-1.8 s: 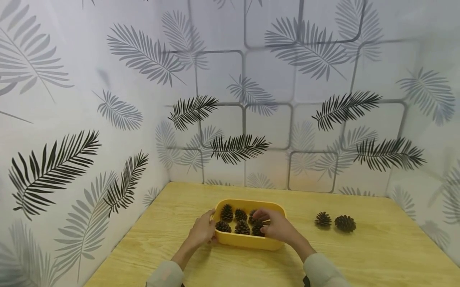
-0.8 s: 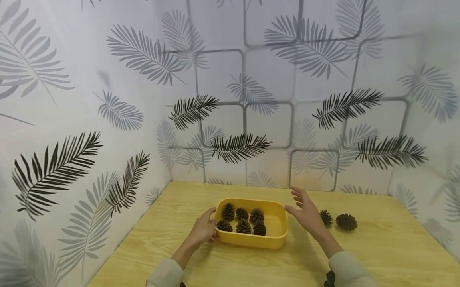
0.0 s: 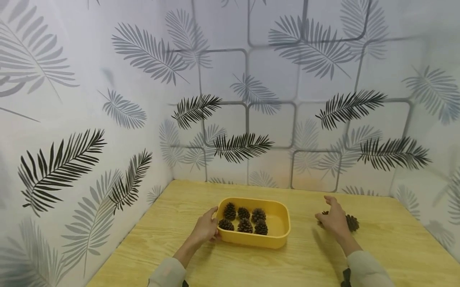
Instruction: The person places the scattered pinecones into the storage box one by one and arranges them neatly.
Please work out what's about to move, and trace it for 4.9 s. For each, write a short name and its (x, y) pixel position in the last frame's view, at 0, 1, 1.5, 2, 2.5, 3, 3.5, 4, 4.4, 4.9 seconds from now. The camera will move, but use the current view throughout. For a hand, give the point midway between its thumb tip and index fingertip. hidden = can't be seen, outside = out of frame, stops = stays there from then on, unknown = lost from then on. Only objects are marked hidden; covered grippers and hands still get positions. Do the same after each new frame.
small brown pinecone: (323, 218) (323, 220) (323, 219) (323, 219) (319, 214) (314, 209) (306, 204) (288, 202) (285, 202) (280, 202)
right hand: (315, 201) (317, 207) (313, 208) (314, 210) (309, 205) (306, 200) (298, 195) (282, 194) (280, 194) (275, 194)

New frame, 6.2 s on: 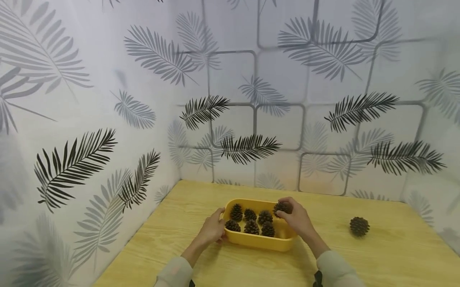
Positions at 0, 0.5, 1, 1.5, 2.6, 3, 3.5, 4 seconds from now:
small brown pinecone: (282, 210) (282, 210) (280, 211) (278, 213) (280, 220) stops
right hand: (275, 201) (274, 202) (273, 203) (271, 206) (276, 212) (274, 209) (273, 208) (275, 205)

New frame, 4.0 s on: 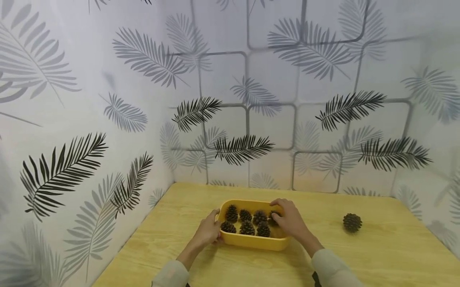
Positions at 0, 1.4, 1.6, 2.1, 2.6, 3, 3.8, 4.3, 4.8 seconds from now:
right hand: (269, 204) (298, 195) (302, 194) (313, 194) (328, 196) (335, 200) (342, 213) (343, 217) (338, 217)

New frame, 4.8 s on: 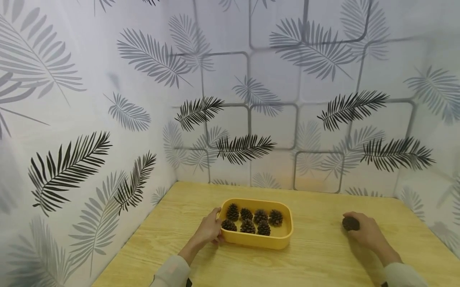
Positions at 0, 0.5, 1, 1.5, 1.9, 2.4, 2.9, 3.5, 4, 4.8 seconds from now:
large brown pinecone: (351, 223) (350, 218) (343, 212) (340, 207) (335, 204) (323, 199) (311, 197) (297, 202) (287, 211) (279, 223)
right hand: (339, 217) (337, 211) (331, 205) (329, 199) (325, 197) (316, 192) (305, 190) (293, 194) (281, 204) (273, 213)

